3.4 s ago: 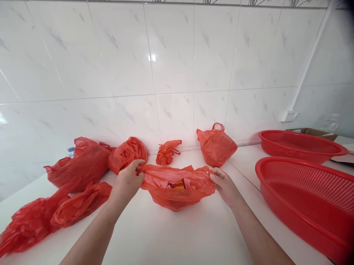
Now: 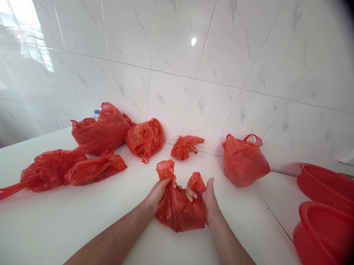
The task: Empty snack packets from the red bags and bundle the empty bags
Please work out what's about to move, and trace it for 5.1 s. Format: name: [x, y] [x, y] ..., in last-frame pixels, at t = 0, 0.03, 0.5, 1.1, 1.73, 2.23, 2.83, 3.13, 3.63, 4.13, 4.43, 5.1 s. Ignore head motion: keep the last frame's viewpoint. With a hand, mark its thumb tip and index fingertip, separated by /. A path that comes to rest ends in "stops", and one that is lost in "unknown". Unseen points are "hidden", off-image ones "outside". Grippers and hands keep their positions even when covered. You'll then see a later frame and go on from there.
red plastic bag with snack packets: [181, 208] [181, 208] [180, 212] [182, 215] [181, 214] [180, 213] [180, 217] [181, 215] [183, 196] [180, 193] [186, 195] [106, 147]
left hand: [174, 179]/[173, 187] [174, 180]/[173, 187] [183, 185]/[183, 187] [186, 189]/[189, 180] [179, 185]/[182, 185] [177, 182]/[179, 181] [181, 186]/[181, 181] [178, 188]/[181, 183] [154, 177]/[160, 172] [152, 174]/[155, 167] [179, 204]/[177, 171] [109, 153]/[102, 145]
right hand: [210, 178]/[199, 198] [209, 177]/[198, 198] [183, 190]/[178, 181] [187, 180]/[188, 192] [197, 180]/[188, 190] [183, 198]/[186, 183] [187, 189]/[185, 188] [189, 193]/[187, 185] [218, 188]/[221, 188] [216, 183]/[214, 180] [193, 190]/[191, 186] [204, 179]/[198, 179]

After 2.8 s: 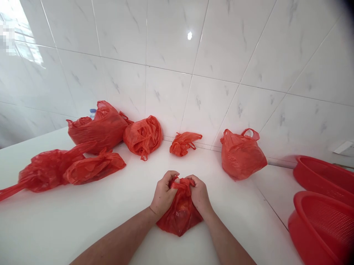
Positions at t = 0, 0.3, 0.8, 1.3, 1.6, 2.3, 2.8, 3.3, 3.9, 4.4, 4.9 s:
red plastic bag with snack packets: [180, 211] [180, 209] [182, 191] [179, 188] [185, 190] [103, 146] [96, 159] stops
red plastic bag: [183, 143] [183, 143] [183, 143] [183, 143] [183, 143] [183, 143] [183, 143] [186, 144] [189, 169] [190, 166] [189, 163]
small crumpled red plastic bag: [178, 146] [178, 146] [178, 146] [178, 146] [178, 146] [178, 146] [178, 146] [182, 148] [181, 169] [176, 158] [166, 152]
left hand: [179, 182]/[180, 177] [177, 184]/[180, 178] [153, 174]/[159, 169] [151, 171]/[154, 164] [178, 199]/[175, 167] [107, 151]/[99, 144] [169, 170]/[168, 153] [178, 155]/[177, 146] [174, 169]/[180, 164] [167, 158]/[166, 156] [157, 150]/[154, 151]
right hand: [186, 184]/[184, 183] [188, 187]/[185, 180] [216, 182]/[219, 182] [214, 177]/[212, 175] [192, 185]/[190, 181] [202, 173]/[197, 174] [178, 185]/[176, 188] [181, 180]/[178, 181] [201, 175]/[198, 171] [211, 177]/[210, 174] [219, 175]/[223, 178]

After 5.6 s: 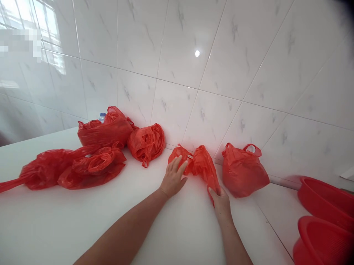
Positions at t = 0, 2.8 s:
red plastic bag: [206, 167] [186, 229]
left hand: [184, 178]/[186, 163] [166, 228]/[174, 214]
right hand: [210, 187]/[210, 188] [204, 221]/[199, 214]

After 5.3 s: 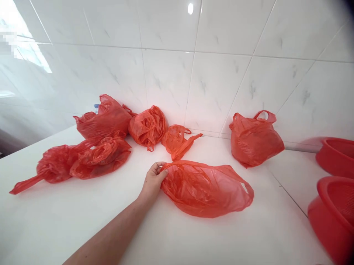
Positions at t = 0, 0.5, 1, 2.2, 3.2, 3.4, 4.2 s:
red plastic bag: [204, 189] [202, 189] [199, 190] [193, 189] [190, 188] stops
red plastic mesh basket: [335, 217] [335, 217] [335, 217] outside outside stops
red plastic mesh basket: [337, 156] [337, 156] [337, 156] [337, 156] [337, 156] [337, 156] outside
left hand: [170, 169]/[167, 166] [170, 169]/[168, 168] [169, 168]/[169, 170] [167, 166]/[168, 164] [166, 165]/[167, 162] stops

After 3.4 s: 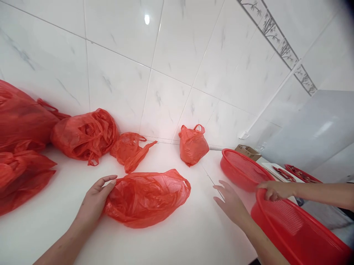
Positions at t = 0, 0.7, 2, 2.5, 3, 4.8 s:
red plastic mesh basket: [245, 169] [230, 176] [235, 210] stops
bunch of small snack packets: hidden [218, 182] hidden hidden [212, 179] [136, 195]
right hand: [217, 197]/[214, 189] [231, 203]/[221, 195] unknown

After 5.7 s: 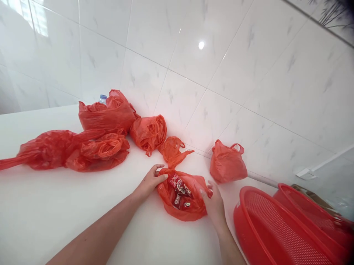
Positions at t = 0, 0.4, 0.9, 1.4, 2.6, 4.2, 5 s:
red plastic bag: [184, 196] [206, 178] [201, 183] [188, 182] [183, 195] [187, 203] [186, 204]
bunch of small snack packets: [180, 191] [181, 188] [182, 184] [183, 180] [175, 197] [185, 208] [183, 208]
left hand: [167, 175]/[165, 166] [190, 145]/[187, 130] [184, 147]/[180, 131] [165, 183]/[163, 157] [174, 166]/[169, 173] [184, 175]/[181, 178] [183, 182]/[184, 185]
right hand: [205, 190]/[207, 183] [254, 183]/[251, 183] [250, 182]/[246, 177] [211, 185]/[214, 164] [198, 174]/[190, 177] [200, 174]/[192, 181] [193, 179]/[188, 175]

